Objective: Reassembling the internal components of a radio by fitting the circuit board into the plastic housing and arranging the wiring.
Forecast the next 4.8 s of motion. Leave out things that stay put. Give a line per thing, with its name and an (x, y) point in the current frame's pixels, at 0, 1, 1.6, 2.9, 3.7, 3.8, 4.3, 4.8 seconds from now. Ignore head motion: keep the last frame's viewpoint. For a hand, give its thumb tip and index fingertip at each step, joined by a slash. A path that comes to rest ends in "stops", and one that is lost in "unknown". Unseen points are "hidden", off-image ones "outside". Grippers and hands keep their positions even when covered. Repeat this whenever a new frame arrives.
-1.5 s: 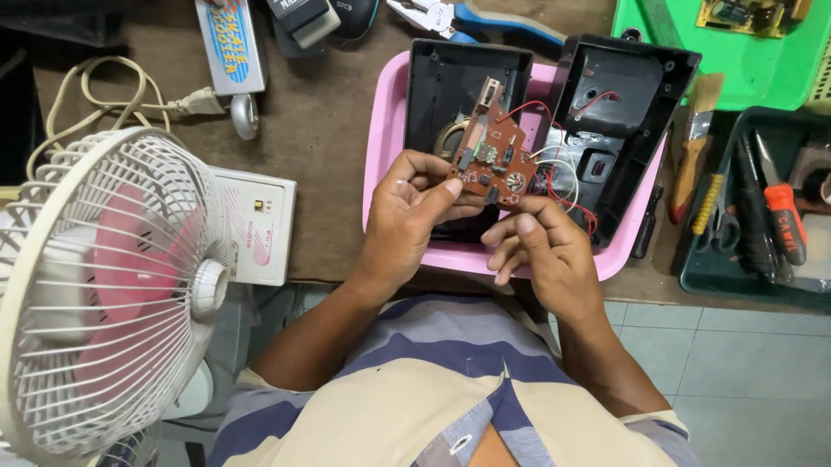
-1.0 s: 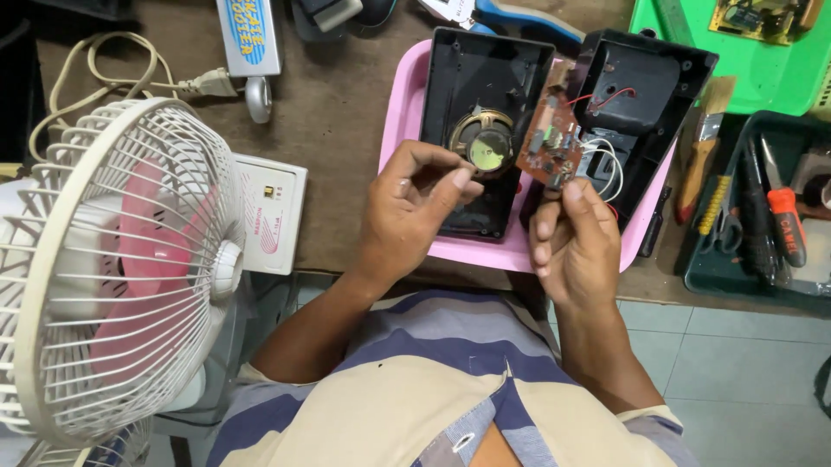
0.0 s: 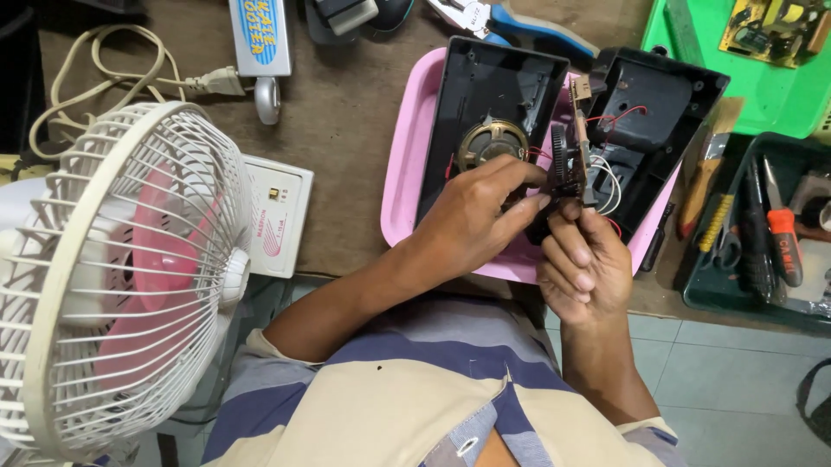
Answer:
brown radio circuit board with wires: (579, 148) (587, 147) (549, 172) (511, 192) (509, 194) (509, 194) (505, 197) (496, 200)
left hand: (542, 198)/(546, 180) (546, 183)/(554, 180) (545, 180)/(552, 186) (528, 163)/(546, 158) (528, 168)/(545, 159) (532, 170)/(550, 158) (525, 178)/(537, 163) (493, 185)/(505, 160)
right hand: (590, 209)/(575, 210) (589, 212)/(580, 216) (569, 219)/(552, 229) (533, 229)/(517, 239) (534, 221)/(534, 198) (535, 220)/(534, 200) (536, 222)/(528, 206) (534, 226)/(527, 211)

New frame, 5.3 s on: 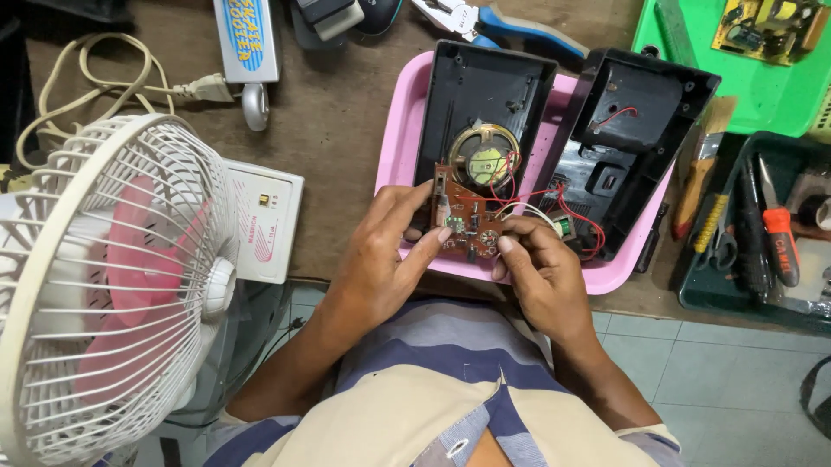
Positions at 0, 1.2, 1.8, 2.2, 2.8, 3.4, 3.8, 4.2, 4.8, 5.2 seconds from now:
left hand: (446, 230)/(435, 184) (437, 228)/(434, 176) (424, 223)/(428, 171) (423, 228)/(431, 183) (422, 229)/(432, 192) (445, 228)/(437, 173) (458, 250)/(461, 168) (463, 258)/(471, 183) (468, 260)/(476, 193) (469, 256)/(479, 192)
right hand: (506, 239)/(500, 236) (487, 246)/(497, 213) (488, 245)/(502, 207) (487, 244)/(510, 202) (476, 253)/(502, 204) (481, 254)/(501, 209) (485, 257)/(506, 210) (490, 250)/(501, 214) (505, 290)/(522, 267) (544, 286)/(533, 284)

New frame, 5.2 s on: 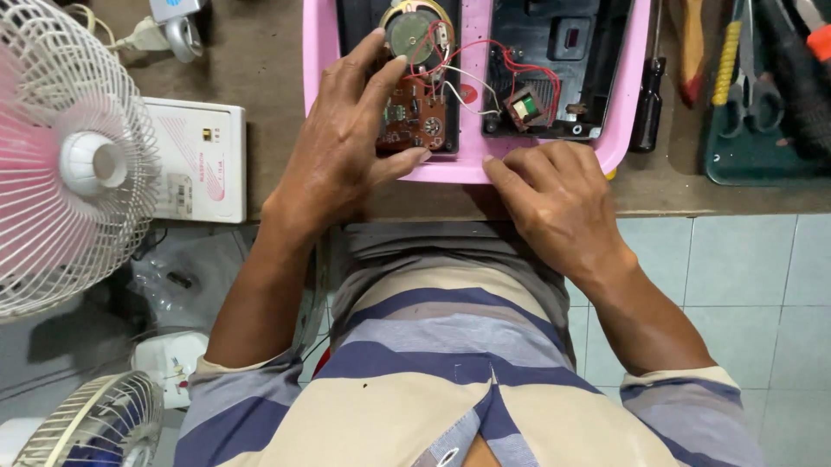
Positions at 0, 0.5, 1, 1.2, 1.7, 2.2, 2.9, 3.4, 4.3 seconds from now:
brown radio circuit board with wires: (415, 114) (409, 104) (413, 106) (416, 107) (412, 101) (400, 96) (397, 96) (407, 95) (393, 96)
left hand: (423, 153)/(402, 58) (417, 144)/(399, 49) (439, 141)/(405, 33) (438, 132)/(410, 41) (431, 137)/(396, 31) (407, 111)/(347, 26) (378, 98)/(326, 47) (393, 108)/(325, 44) (318, 110)/(307, 99)
right hand: (508, 164)/(492, 162) (508, 154)/(492, 153) (514, 153)/(495, 153) (512, 155)/(495, 153) (509, 156)/(493, 155) (475, 187)/(488, 157) (433, 127)/(435, 93) (436, 103)/(455, 90) (443, 121)/(443, 119)

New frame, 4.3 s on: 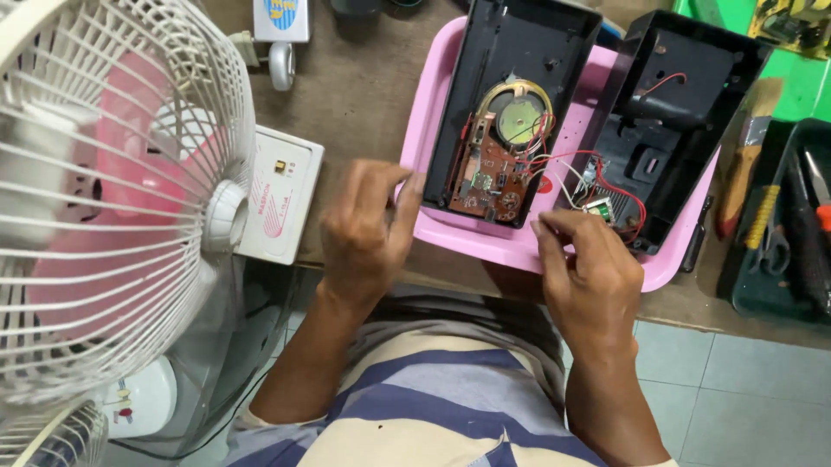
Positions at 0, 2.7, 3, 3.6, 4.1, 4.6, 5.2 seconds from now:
left hand: (417, 182)/(409, 169) (384, 178)/(383, 161) (385, 180)/(382, 163) (388, 180)/(388, 163) (392, 179)/(389, 161) (393, 172)/(411, 195) (428, 162)/(425, 187)
right hand: (538, 221)/(542, 222) outside/(827, 227) (806, 128)/(788, 134) (761, 119)/(742, 157) (591, 257)/(589, 244) (511, 235)/(543, 204) (504, 237)/(538, 193)

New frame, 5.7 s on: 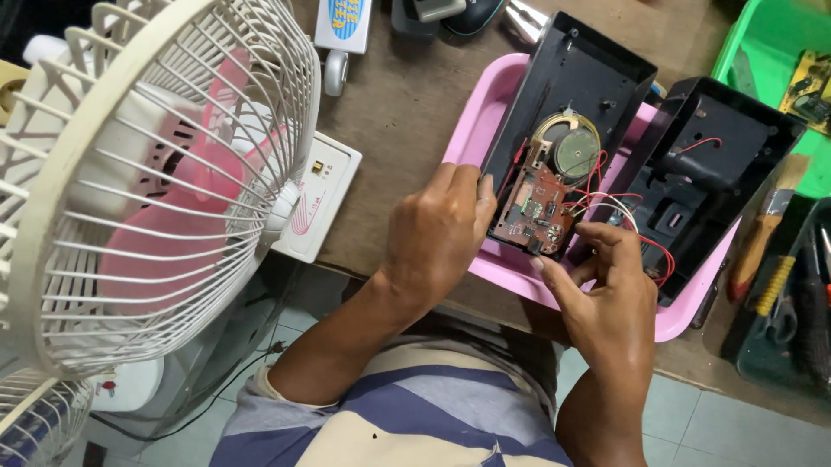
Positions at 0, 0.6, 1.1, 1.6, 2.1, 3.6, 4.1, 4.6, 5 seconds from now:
brown radio circuit board with wires: (536, 211) (539, 219) (546, 221) (563, 217) (577, 219) (595, 212) (583, 208) (583, 208) (585, 223)
black radio front housing with speaker: (566, 140) (561, 139) (561, 141) (560, 144) (566, 147) (583, 141) (573, 135) (572, 124) (591, 134)
left hand: (489, 180)/(475, 192) (539, 182)/(506, 149) (551, 207)/(505, 149) (560, 196)/(520, 127) (567, 190)/(535, 133) (545, 184)/(571, 157) (542, 195)/(549, 157) (539, 194)/(550, 155) (557, 209)/(571, 159)
right hand: (538, 263)/(582, 230) (531, 271)/(584, 227) (534, 276)/(591, 224) (551, 261)/(577, 226) (580, 231)/(586, 213) (573, 249)/(604, 208) (623, 265)/(664, 232) (633, 257)/(626, 201) (605, 232)/(601, 193)

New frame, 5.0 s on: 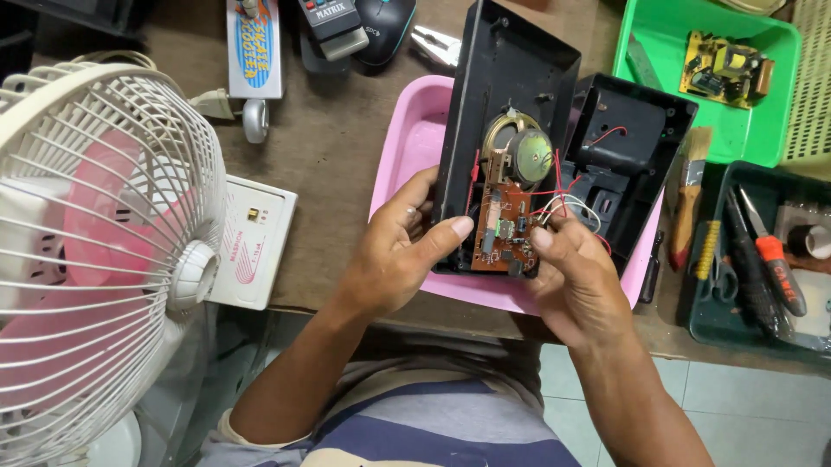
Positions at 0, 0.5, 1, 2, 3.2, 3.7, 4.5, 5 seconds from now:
brown radio circuit board with wires: (504, 227) (507, 230) (539, 232) (528, 235) (527, 233) (528, 235) (526, 237) (519, 236)
black radio front housing with speaker: (504, 140) (512, 143) (525, 146) (512, 153) (507, 150) (511, 154) (509, 158) (504, 156)
left hand: (470, 220)/(477, 170) (485, 226)/(494, 165) (484, 243)/(497, 218) (479, 257)/(483, 255) (480, 255)/(484, 251) (484, 260)/(486, 253) (479, 263)/(485, 269) (475, 259)/(478, 262)
right hand: (526, 232)/(524, 193) (499, 222)/(507, 201) (542, 227)/(523, 210) (532, 240)/(513, 224) (533, 236)/(514, 227) (532, 240)/(512, 227) (527, 238)/(505, 218) (522, 242)/(501, 218)

